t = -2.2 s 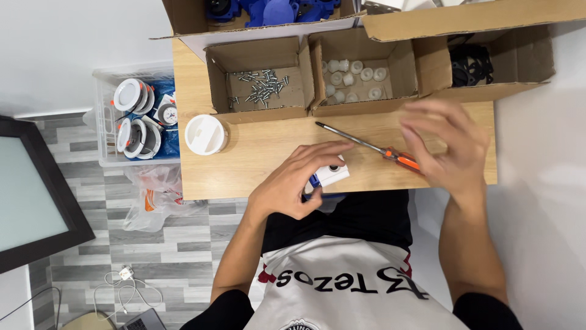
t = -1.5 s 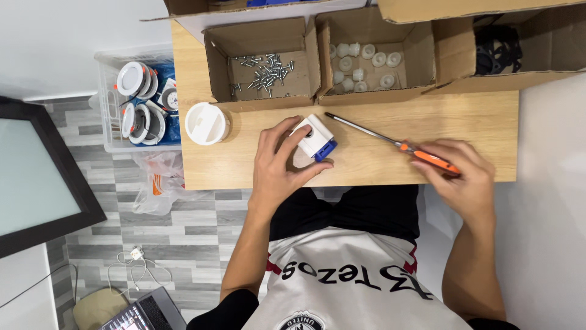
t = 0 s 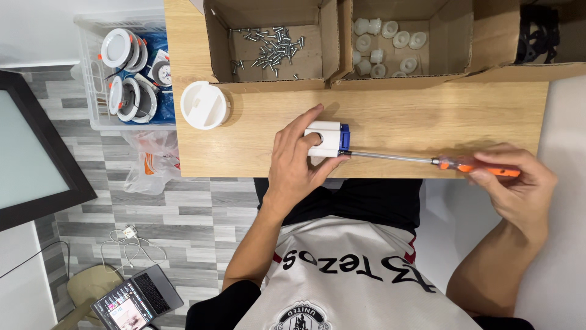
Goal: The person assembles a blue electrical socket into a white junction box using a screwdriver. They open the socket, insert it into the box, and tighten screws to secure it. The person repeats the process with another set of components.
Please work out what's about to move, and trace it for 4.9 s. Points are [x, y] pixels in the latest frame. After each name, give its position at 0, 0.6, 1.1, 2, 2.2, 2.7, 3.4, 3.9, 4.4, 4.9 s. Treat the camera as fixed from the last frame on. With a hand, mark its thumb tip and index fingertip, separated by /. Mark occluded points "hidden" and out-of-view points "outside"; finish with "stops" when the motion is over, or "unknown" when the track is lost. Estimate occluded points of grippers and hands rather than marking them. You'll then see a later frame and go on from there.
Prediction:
left hand: [350, 157]/[317, 143] [350, 156]/[318, 143] [350, 157]/[318, 144] [350, 156]/[317, 144] [350, 156]/[318, 145] [350, 155]/[318, 144] [339, 155]/[321, 143] [340, 154]/[320, 143] [344, 152]/[320, 144] [359, 168]/[342, 149]
right hand: [474, 169]/[479, 158] [482, 155]/[469, 151] [472, 176]/[494, 160] [480, 159]/[462, 154] [471, 169]/[478, 158] [485, 164]/[468, 156] [480, 162]/[471, 148] [475, 173]/[489, 145] [474, 184]/[497, 178] [477, 188]/[505, 186]

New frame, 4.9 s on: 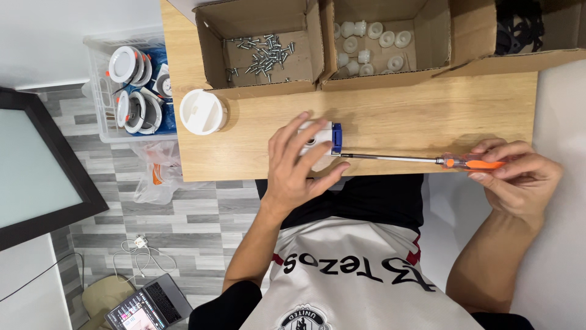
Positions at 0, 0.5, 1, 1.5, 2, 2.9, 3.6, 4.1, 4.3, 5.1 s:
orange-handled screwdriver: [439, 161] [458, 162] [476, 152] [470, 148] [459, 140] [443, 145] [437, 156] [437, 154] stops
left hand: [350, 164]/[331, 146] [348, 159]/[348, 160] [299, 76]/[286, 62] [343, 158]/[336, 118] [352, 154]/[341, 129] [350, 157]/[344, 133] [348, 161]/[345, 139] stops
right hand: [472, 180]/[499, 176] [493, 180]/[523, 176] [528, 164]/[540, 148] [549, 153]/[533, 136] [534, 145]/[525, 137] [513, 146]/[507, 136] [490, 141]/[486, 171] [475, 165]/[491, 158] [467, 175]/[489, 148] [468, 170]/[492, 141]

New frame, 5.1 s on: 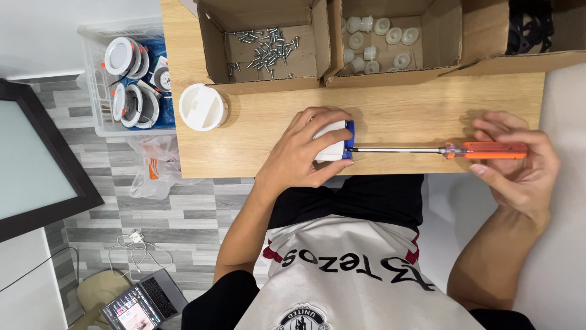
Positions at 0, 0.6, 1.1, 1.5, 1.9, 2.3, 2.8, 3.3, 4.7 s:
orange-handled screwdriver: [440, 150] [443, 153] [441, 153] [439, 151] [442, 155] [440, 157] [443, 150] [447, 152] [456, 142]
left hand: [354, 159]/[351, 137] [345, 153]/[349, 137] [343, 151]/[347, 138] [342, 150]/[346, 139] [343, 150]/[347, 139] [343, 148]/[347, 138] [344, 149]/[347, 139] [349, 150]/[348, 138] [349, 167]/[345, 117]
right hand: [472, 169]/[498, 141] [481, 165]/[516, 140] [483, 150]/[494, 141] [489, 156]/[488, 135] [484, 164]/[498, 152] [487, 155]/[475, 146] [478, 173]/[497, 142] [484, 166]/[502, 155] [516, 146]/[523, 136]

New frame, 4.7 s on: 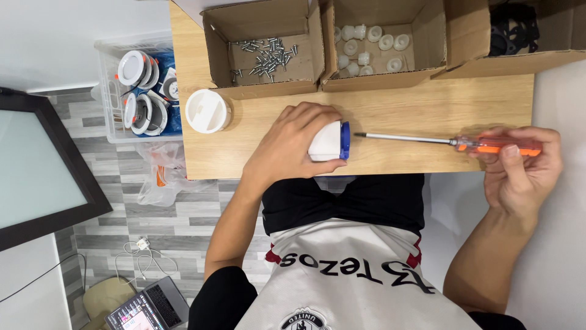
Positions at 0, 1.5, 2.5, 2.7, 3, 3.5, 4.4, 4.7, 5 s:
orange-handled screwdriver: [451, 142] [440, 154] [432, 160] [434, 159] [437, 155] [432, 160] [436, 154] [436, 152] [434, 160]
left hand: [346, 166]/[341, 118] [347, 153]/[347, 143] [345, 154]/[347, 144] stops
right hand: [509, 145]/[516, 135] [503, 149]/[493, 145] [485, 148]/[466, 144] [479, 156]/[474, 149] [475, 164]/[484, 156] [476, 147]/[465, 150] [472, 159]/[475, 146] [462, 160]/[478, 149] [475, 154]/[473, 147]

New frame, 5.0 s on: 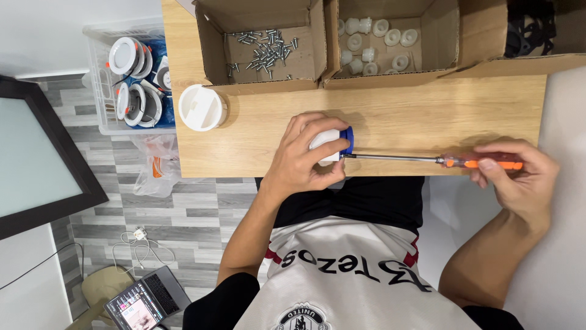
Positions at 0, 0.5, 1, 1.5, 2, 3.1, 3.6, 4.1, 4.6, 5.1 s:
orange-handled screwdriver: [439, 160] [449, 159] [444, 162] [445, 158] [443, 162] [444, 158] [451, 166] [450, 162] [454, 157] [462, 150]
white box with blue socket: [331, 145] [331, 146] [330, 146] [331, 146] [331, 146] [330, 146] [331, 148] [338, 146] [347, 141] [342, 142]
left hand: [343, 155]/[346, 145] [342, 155]/[346, 147] [342, 155]/[345, 147] [342, 155]/[345, 148] [340, 157]/[343, 152] [338, 158]/[344, 155] [340, 155]/[343, 156] [347, 153]/[347, 157] [354, 149]/[353, 156] [328, 130]/[322, 127]
right hand: [482, 157]/[480, 149] [493, 168]/[503, 154] [492, 169]/[498, 155] [486, 174]/[517, 164] [486, 170]/[499, 157] [496, 154]/[485, 146] [486, 186]/[516, 190] [485, 181]/[520, 173] [494, 167]/[524, 158] [508, 164]/[535, 158]

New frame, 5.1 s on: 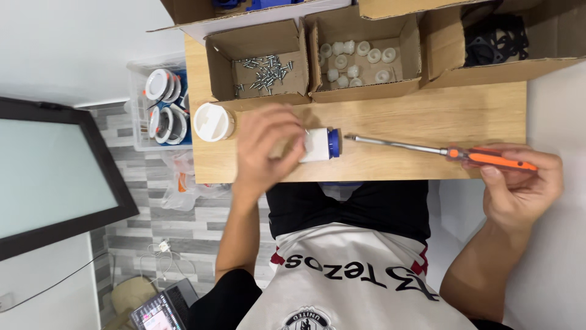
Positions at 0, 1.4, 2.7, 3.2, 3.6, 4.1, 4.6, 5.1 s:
orange-handled screwdriver: [443, 152] [441, 163] [430, 172] [427, 173] [429, 172] [425, 173] [431, 164] [432, 170]
left hand: [307, 133]/[301, 131] [335, 165]/[328, 150] [325, 162]/[334, 155] stops
right hand: [486, 163]/[511, 157] [505, 163]/[506, 159] [493, 171]/[484, 167] [475, 167]/[467, 164] [467, 180]/[473, 171] [467, 160]/[458, 166] [465, 180]/[487, 161] [467, 177]/[482, 168]

